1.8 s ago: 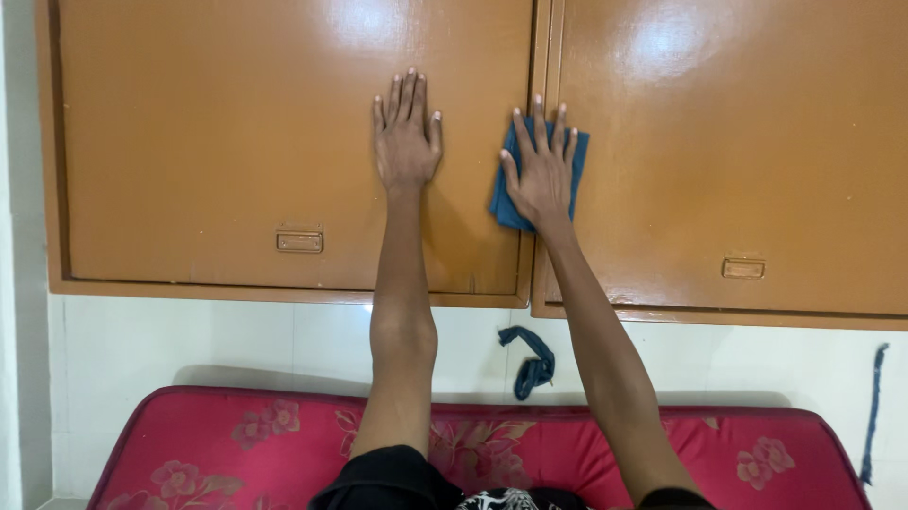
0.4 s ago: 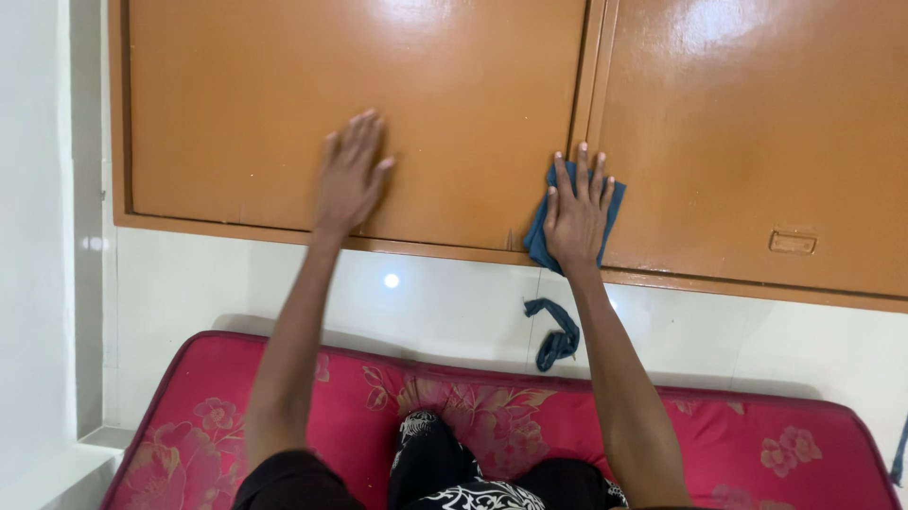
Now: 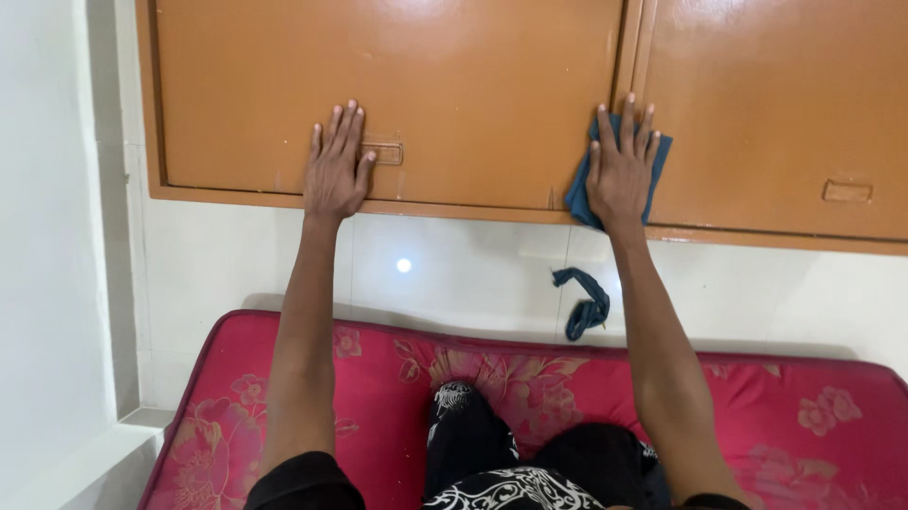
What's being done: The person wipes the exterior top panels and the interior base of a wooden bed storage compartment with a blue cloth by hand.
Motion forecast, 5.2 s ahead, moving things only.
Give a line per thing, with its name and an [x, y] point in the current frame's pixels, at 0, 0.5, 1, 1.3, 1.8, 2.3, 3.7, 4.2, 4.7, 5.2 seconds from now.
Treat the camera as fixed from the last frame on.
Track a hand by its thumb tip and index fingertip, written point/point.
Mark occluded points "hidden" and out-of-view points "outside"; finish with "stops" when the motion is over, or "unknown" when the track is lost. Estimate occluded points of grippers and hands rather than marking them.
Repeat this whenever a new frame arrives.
folded blue cloth: [620, 171] [576, 192] [513, 194] [496, 190] [462, 190] [460, 186] [445, 186] [442, 190] [417, 190] [332, 194]
left hand: [370, 151]/[357, 109] [365, 146]/[357, 108] [364, 146]/[356, 109] [366, 148]/[354, 109] [285, 133]/[260, 91] [251, 124]/[238, 93] [258, 123]/[246, 96] [210, 139]/[200, 97] [217, 138]/[212, 100] [234, 146]/[228, 112]
right hand: [595, 145]/[601, 107] [542, 172]/[559, 135] [478, 182]/[491, 139] [459, 174]/[473, 135] [429, 178]/[435, 137] [433, 177]/[435, 137] [423, 177]/[425, 133] [423, 185]/[420, 135] [391, 177]/[400, 130] [303, 184]/[318, 140]

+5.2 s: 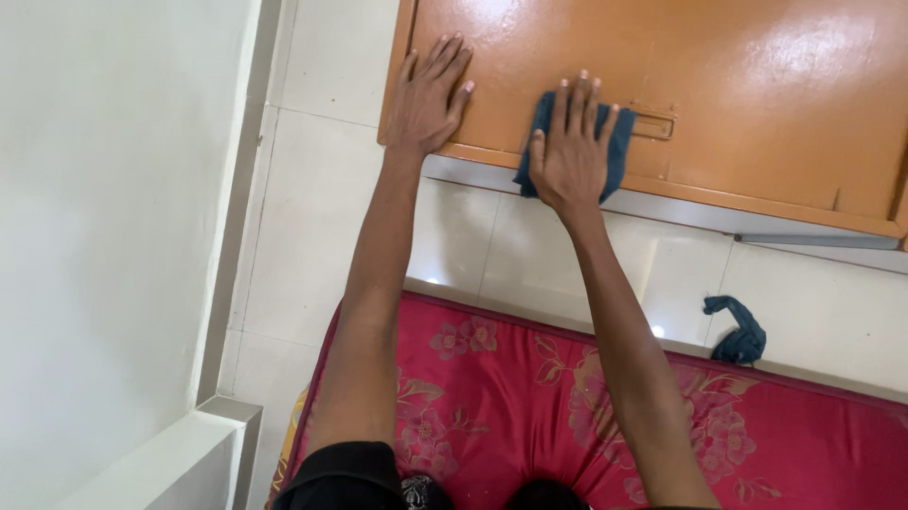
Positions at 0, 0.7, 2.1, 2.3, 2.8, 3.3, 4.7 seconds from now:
folded blue cloth: [575, 147] [481, 133] [562, 144] [619, 163] [765, 201] [773, 218] [698, 216]
left hand: [470, 81]/[468, 42] [408, 65]/[406, 29] [507, 119]/[515, 89] [505, 128]/[513, 89] [508, 145]/[507, 106] [509, 162]/[529, 112] [510, 187]/[552, 189]
right hand: [542, 133]/[574, 81] [437, 116]/[456, 68] [530, 143]/[550, 103] [593, 166]/[612, 128] [728, 199]/[778, 170] [766, 222]/[821, 228] [741, 227]/[755, 226]

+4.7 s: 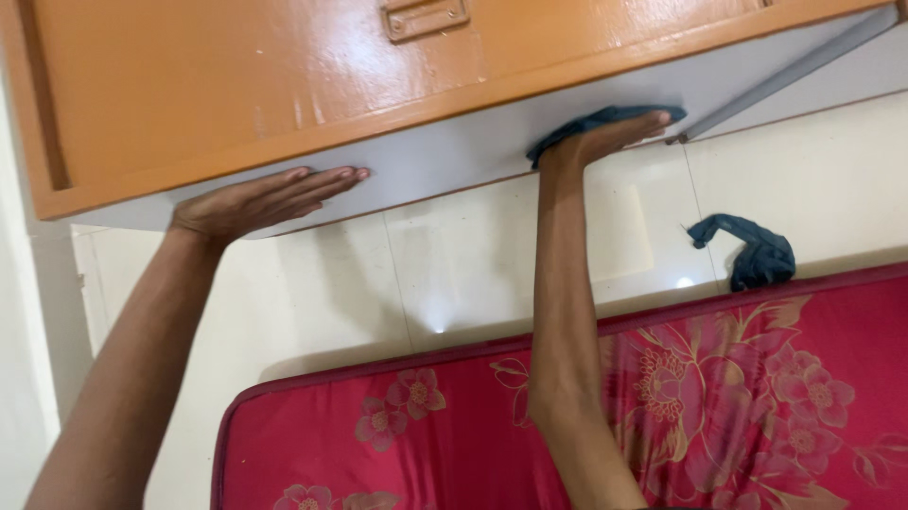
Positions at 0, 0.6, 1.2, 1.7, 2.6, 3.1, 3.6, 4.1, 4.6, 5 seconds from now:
folded blue cloth: [606, 125] [484, 144] [442, 160] [386, 154] [328, 181] [236, 207] [273, 234] [268, 223] [330, 178] [222, 143]
left hand: [325, 199]/[364, 176] [319, 204]/[360, 180] [321, 197]/[355, 184] [333, 209]/[324, 183] [366, 201]/[315, 173] [288, 193]/[214, 211] [288, 227]/[256, 237] [291, 207]/[247, 219] [370, 171]/[318, 159] [249, 78]/[214, 29]
right hand: [663, 108]/[689, 102] [443, 157]/[472, 126] [398, 185]/[370, 181] [403, 188]/[375, 189] [365, 178]/[340, 96] [373, 198]/[330, 117] [349, 197]/[297, 133] [327, 193]/[318, 111] [373, 153]/[368, 59] [408, 165]/[404, 81]

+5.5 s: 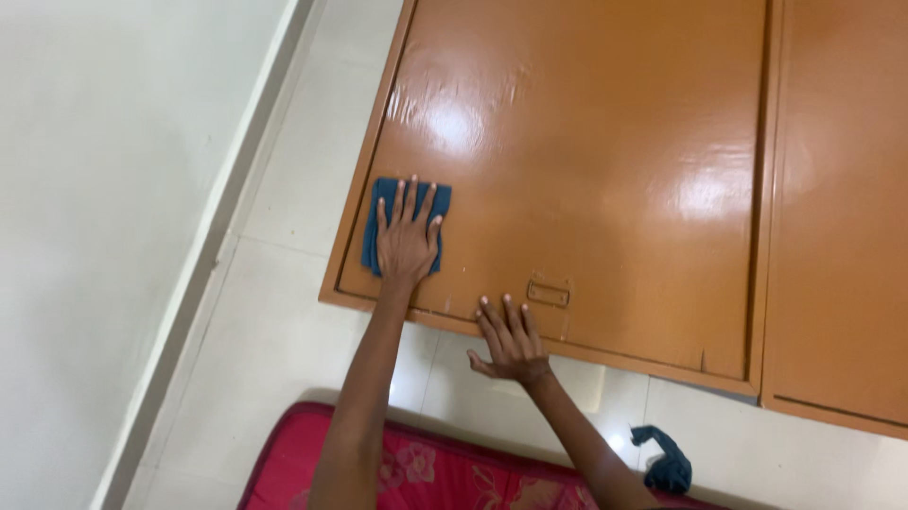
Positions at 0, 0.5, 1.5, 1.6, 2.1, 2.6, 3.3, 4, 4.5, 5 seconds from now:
folded blue cloth: [406, 227] [411, 223] [406, 220] [404, 218] [408, 213] [407, 214] [441, 126] [443, 123] stops
left hand: [439, 217]/[431, 185] [441, 211]/[434, 179] [438, 212]/[431, 180] [438, 209]/[430, 177] [438, 204]/[434, 174] [437, 204]/[431, 171] [476, 131]/[474, 94] stops
right hand: [471, 347]/[484, 309] [491, 277]/[518, 259] [480, 262]/[527, 243] [478, 262]/[525, 242] [494, 234]/[530, 226] [498, 188]/[526, 178] [491, 186]/[525, 180] [535, 166]/[553, 155] [521, 167]/[551, 158] [525, 164]/[555, 153]

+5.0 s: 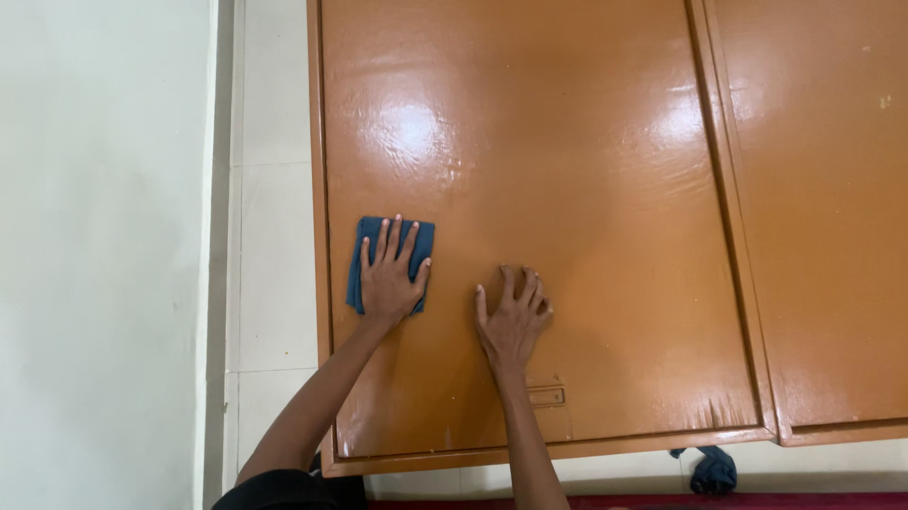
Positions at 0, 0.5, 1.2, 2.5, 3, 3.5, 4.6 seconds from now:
folded blue cloth: [390, 265] [385, 262] [416, 234] [416, 229] [419, 227] [426, 238] [318, 315]
orange-brown hinged wooden lid: [525, 205] [525, 205] [525, 205] [525, 205] [525, 205] [429, 185] [447, 200]
left hand: [426, 260]/[413, 224] [421, 261]/[409, 220] [439, 261]/[461, 224] [437, 255]/[457, 224] [442, 254]/[465, 224] [446, 262]/[469, 235] [306, 337]/[337, 328]
right hand: [482, 291]/[509, 269] [483, 284]/[515, 263] [485, 273]/[515, 254] [510, 280]/[524, 268] [522, 283]/[542, 281] [536, 387]/[550, 410] [565, 409]/[546, 404]

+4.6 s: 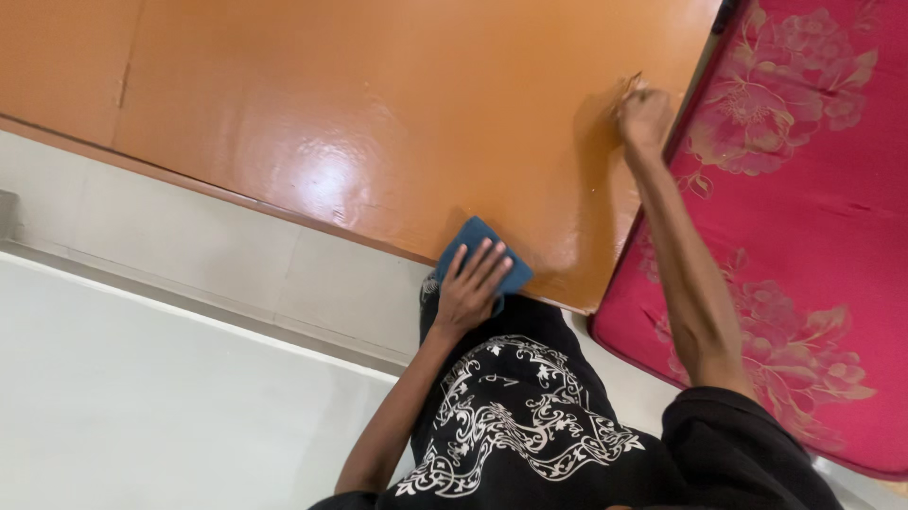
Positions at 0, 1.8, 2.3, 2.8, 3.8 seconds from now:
folded blue cloth: [481, 265] hidden hidden outside hidden
orange-brown hinged wooden lid: [397, 125] hidden hidden outside hidden
right hand: [636, 91]/[622, 108] outside outside [57, 125]/outside outside

